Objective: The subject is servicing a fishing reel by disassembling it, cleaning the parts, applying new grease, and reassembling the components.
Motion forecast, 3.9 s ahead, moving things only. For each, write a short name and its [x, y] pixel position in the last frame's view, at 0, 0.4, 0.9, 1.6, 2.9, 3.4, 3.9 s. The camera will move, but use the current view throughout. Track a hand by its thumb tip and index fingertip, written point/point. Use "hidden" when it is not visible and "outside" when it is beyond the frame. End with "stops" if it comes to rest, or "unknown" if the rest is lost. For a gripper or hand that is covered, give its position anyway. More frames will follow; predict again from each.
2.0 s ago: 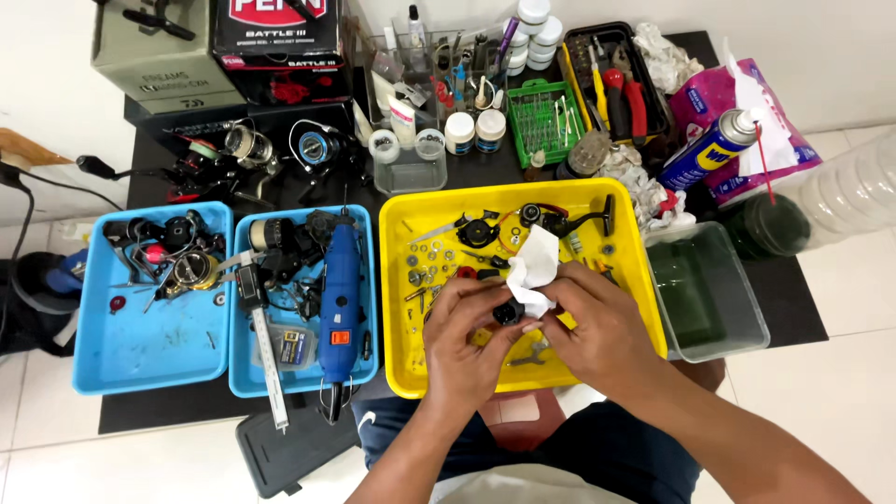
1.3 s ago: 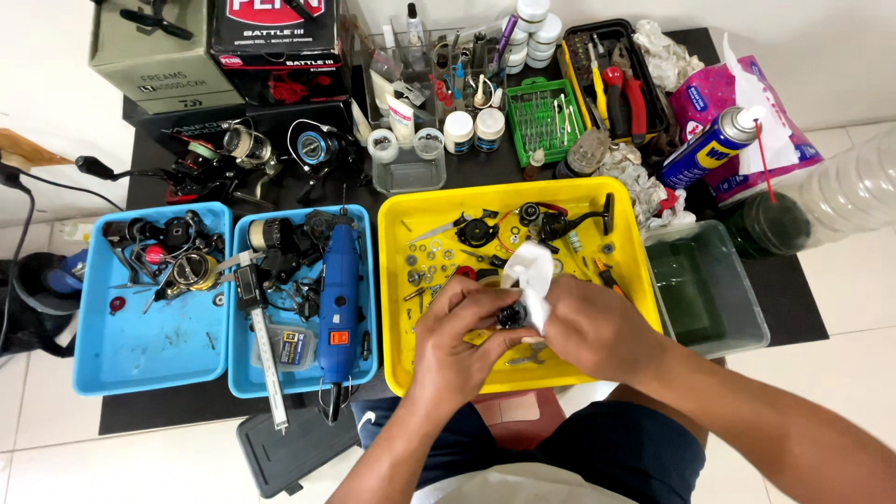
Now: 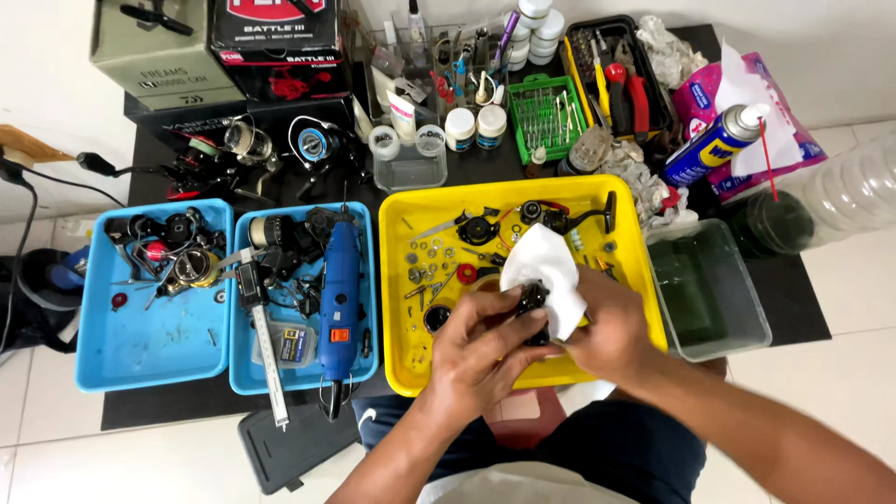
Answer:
black reel body housing: [532, 311] [529, 311] [523, 313] [508, 311] [507, 324] [547, 334] [479, 322]
white tissue sheet: [546, 274] [540, 274] [548, 279] [618, 261] [548, 314] [578, 375] [654, 250]
left hand: [550, 352]/[534, 312] [544, 353]/[530, 314] [546, 352]/[529, 318] [474, 322]/[480, 289] [524, 350]/[506, 311] [552, 369]/[547, 366] [461, 342]/[454, 311]
right hand: [541, 313]/[543, 301] [551, 316]/[561, 317] [539, 311]/[543, 304] [644, 286]/[625, 249] [551, 337]/[537, 310] [580, 338]/[562, 321] [666, 254]/[663, 243]

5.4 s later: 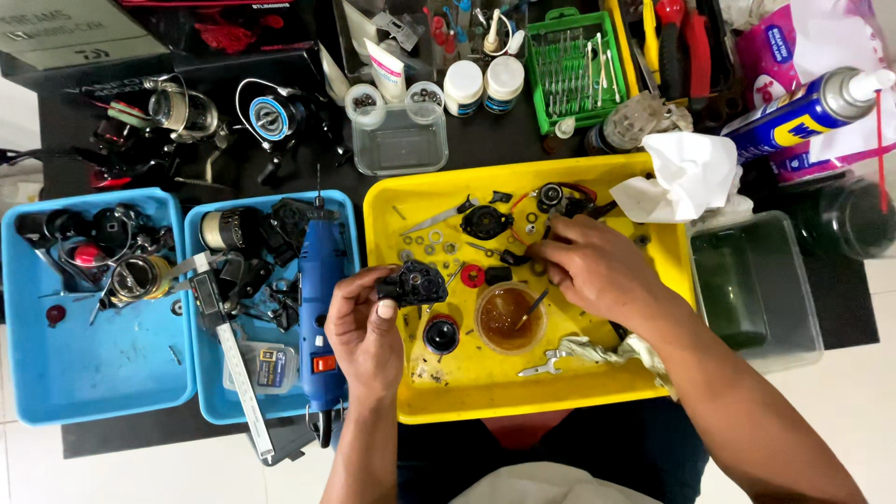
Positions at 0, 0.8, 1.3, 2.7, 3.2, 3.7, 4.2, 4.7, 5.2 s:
right hand: [550, 270]/[546, 261] [530, 244]/[526, 236] [523, 246]/[521, 240] [537, 248]/[534, 232] [533, 239]/[534, 239] [537, 245]/[534, 241] [528, 240]/[536, 235] [555, 255]/[546, 242] [560, 277]/[546, 256]

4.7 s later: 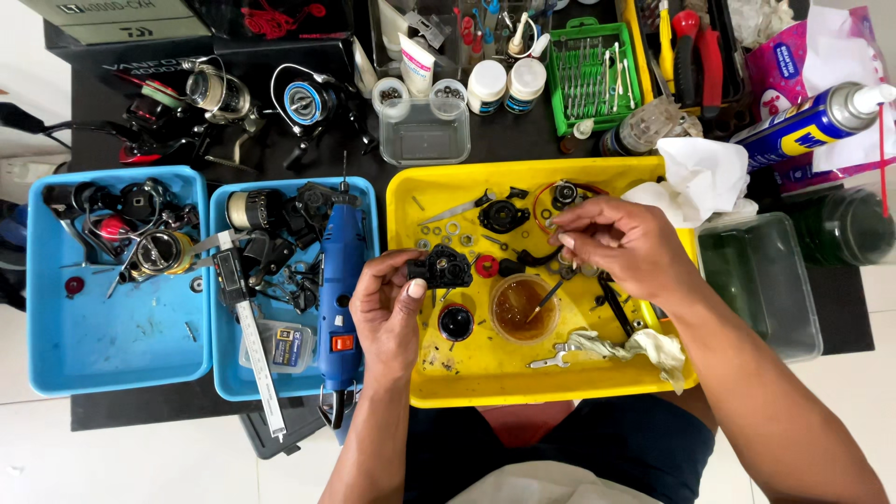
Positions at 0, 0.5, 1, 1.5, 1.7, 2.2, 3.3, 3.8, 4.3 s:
black reel body housing: [441, 267] [442, 267] [445, 268] [431, 269] stops
left hand: [421, 280]/[412, 256] [422, 279]/[412, 256] [425, 281]/[415, 256] [405, 278]/[398, 254] stops
right hand: [570, 246]/[563, 234] [576, 266]/[564, 244] [567, 283]/[558, 266] [538, 244]/[527, 241] [514, 213]/[514, 229] [476, 246]/[463, 253] [480, 246]/[471, 243] [519, 251]/[514, 257] [491, 255]/[492, 250]

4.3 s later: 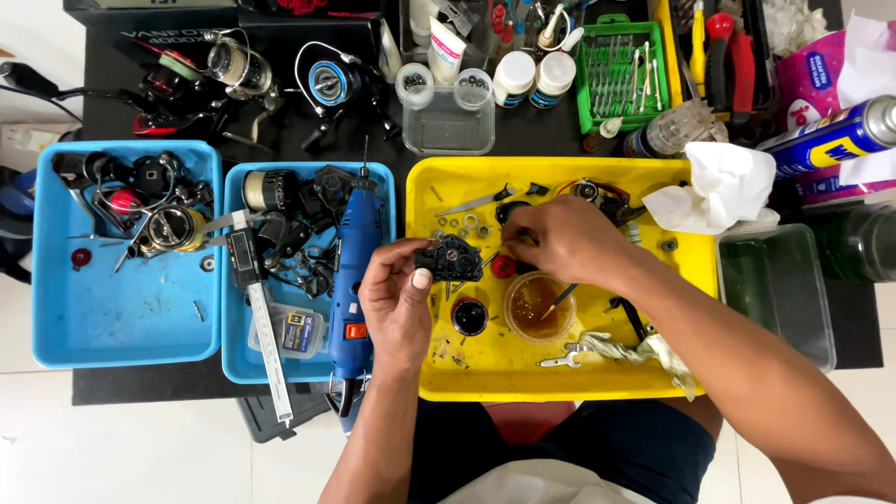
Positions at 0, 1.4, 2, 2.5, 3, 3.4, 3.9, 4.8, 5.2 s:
black reel body housing: [449, 260] [462, 258] [538, 316] [648, 407] [686, 429] [666, 409] [670, 419] [625, 403] [525, 350]
small metal bearing: hidden hidden hidden hidden [701, 384] [700, 378] [721, 390] [655, 353] hidden
left hand: [423, 267]/[416, 243] [440, 265]/[432, 242] [508, 316]/[513, 291] [606, 380]/[621, 366] [656, 419]/[661, 388] [649, 399]/[650, 372] [651, 416]/[652, 385] [592, 384]/[611, 367] [496, 354]/[507, 324]
right hand: [511, 249]/[511, 244] [627, 269]/[579, 220] [664, 329]/[669, 240] [691, 370]/[797, 310] [690, 366]/[809, 306] [689, 366]/[794, 319] [695, 373]/[753, 307] [669, 358]/[663, 352] [620, 312]/[612, 303]

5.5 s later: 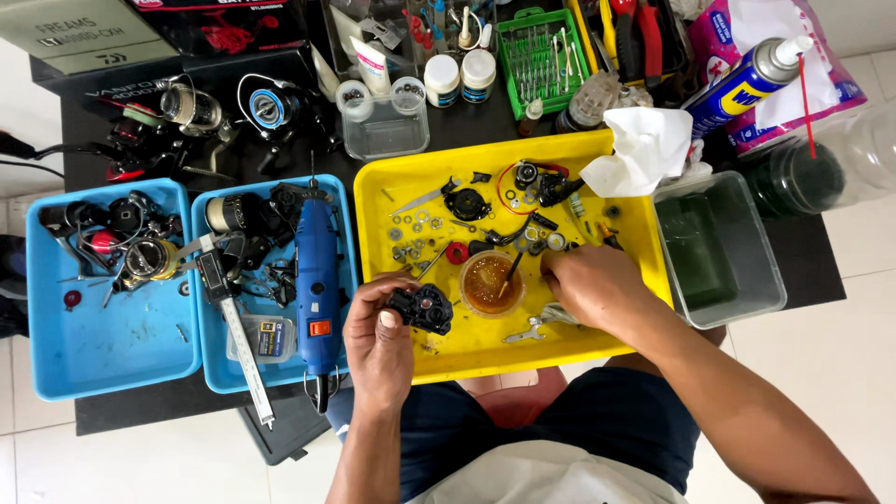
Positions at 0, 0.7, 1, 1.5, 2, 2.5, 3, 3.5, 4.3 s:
black reel body housing: [420, 308] [379, 258] [383, 247] [373, 252] stops
thin grease brush: [510, 274] [506, 273] [503, 298] stops
left hand: [384, 308]/[396, 286] [348, 271]/[348, 246] [356, 252]/[356, 230] [343, 261]/[343, 239] stops
right hand: [552, 277]/[550, 275] [529, 289]/[523, 217] [523, 296]/[495, 229] [448, 229]/[452, 230] [399, 226]/[405, 238] [396, 226]/[401, 240] [398, 223]/[392, 236] [400, 228]/[402, 242] [429, 217]/[422, 226]

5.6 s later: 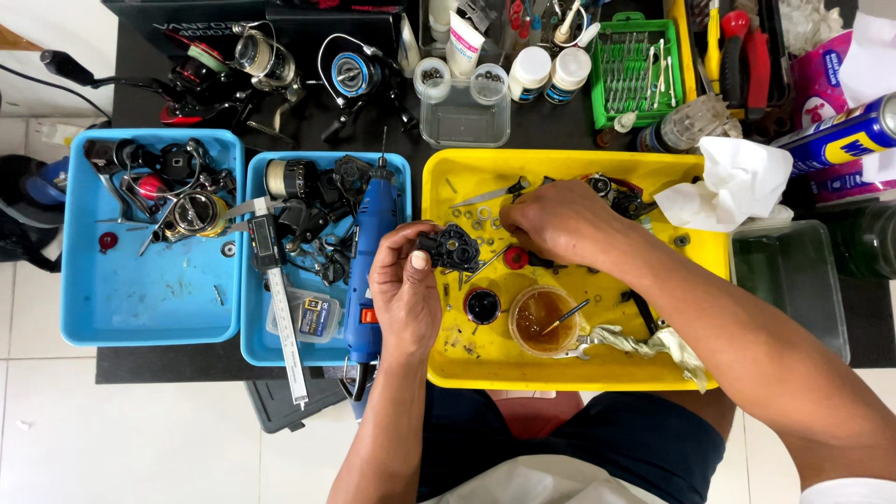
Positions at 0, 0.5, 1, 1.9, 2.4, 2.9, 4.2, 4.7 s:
black reel body housing: [449, 248] [449, 248] [450, 246] [450, 246] [451, 247] [452, 247] [473, 251] [478, 252]
left hand: [421, 250]/[422, 229] [419, 251]/[420, 230] [417, 251]/[420, 230] [416, 250]/[419, 229] [416, 250]/[419, 229] [419, 251]/[420, 230] [451, 260]/[444, 236] [458, 261]/[449, 238]
right hand: [520, 228]/[514, 233] [585, 212]/[584, 205] [587, 224]/[581, 222] [570, 219]/[565, 224] [569, 215]/[577, 225] [569, 213]/[571, 220] [660, 283]/[645, 271] [630, 307]/[621, 299]

